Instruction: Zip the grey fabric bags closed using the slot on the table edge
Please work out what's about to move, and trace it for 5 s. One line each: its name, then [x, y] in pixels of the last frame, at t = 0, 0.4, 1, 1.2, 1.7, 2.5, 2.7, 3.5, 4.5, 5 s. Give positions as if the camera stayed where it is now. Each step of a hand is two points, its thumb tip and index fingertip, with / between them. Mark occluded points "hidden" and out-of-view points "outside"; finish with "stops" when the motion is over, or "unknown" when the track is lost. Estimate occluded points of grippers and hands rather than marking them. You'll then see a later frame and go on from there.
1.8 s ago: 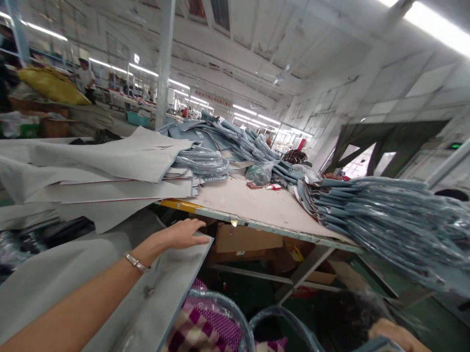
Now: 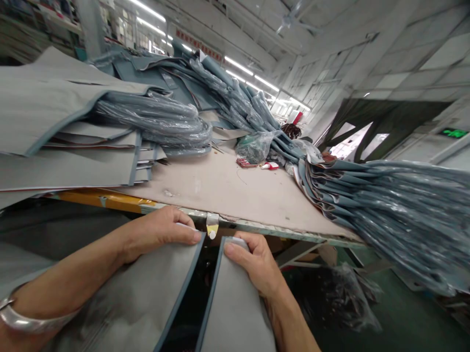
grey fabric bag with plastic-wrapped handles: [184, 303] [188, 287] [190, 286] [189, 287] [190, 289] [193, 286] stops
left hand: [205, 239]/[188, 244] [206, 239]/[190, 244] [206, 242]/[192, 248] [207, 241]/[193, 248] [208, 241]/[194, 247] [211, 239]/[199, 244] stops
right hand: [223, 246]/[236, 259] [213, 254]/[233, 261] [211, 252]/[231, 257] [212, 249]/[232, 257] [213, 248]/[229, 255] [213, 239]/[226, 251] [215, 235]/[226, 249] [214, 237]/[227, 250] [213, 241]/[227, 252] [213, 242]/[228, 252]

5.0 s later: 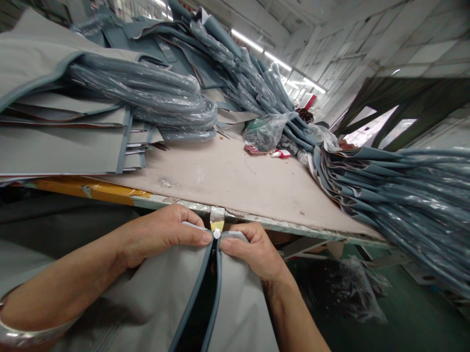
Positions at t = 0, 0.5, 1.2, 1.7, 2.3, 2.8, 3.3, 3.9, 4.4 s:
left hand: [215, 241]/[200, 246] [214, 241]/[199, 246] [216, 241]/[203, 245] [218, 236]/[203, 241] [215, 251]/[206, 252] [217, 244]/[203, 251] [216, 245]/[207, 249] [220, 240]/[210, 245] [219, 236]/[213, 241]
right hand: [218, 245]/[236, 255] [218, 247]/[236, 256] [215, 246]/[235, 253] [218, 235]/[232, 250] [215, 253]/[226, 251] [218, 245]/[224, 249] [216, 252]/[226, 254] [217, 246]/[230, 249] [217, 242]/[227, 245]

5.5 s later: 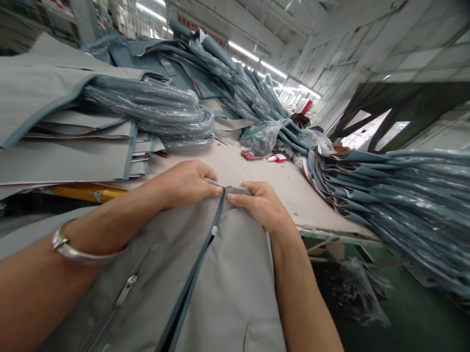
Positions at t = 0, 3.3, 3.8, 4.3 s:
metal zipper slider: [214, 231] hidden hidden outside
right hand: [228, 197]/[236, 202] outside unknown

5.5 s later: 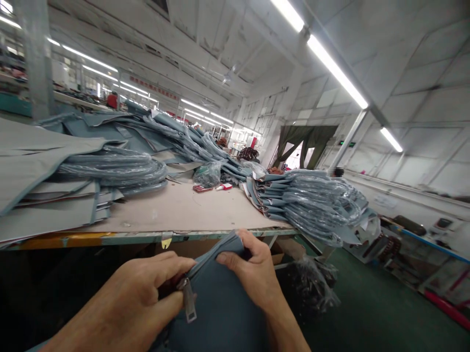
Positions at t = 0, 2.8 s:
grey fabric bag with plastic-wrapped handles: [206, 313] [171, 307]
metal zipper slider: [188, 297] [209, 218]
left hand: [189, 288]/[202, 284] [182, 276]/[176, 285]
right hand: [221, 257]/[226, 258] [223, 202]/[228, 194]

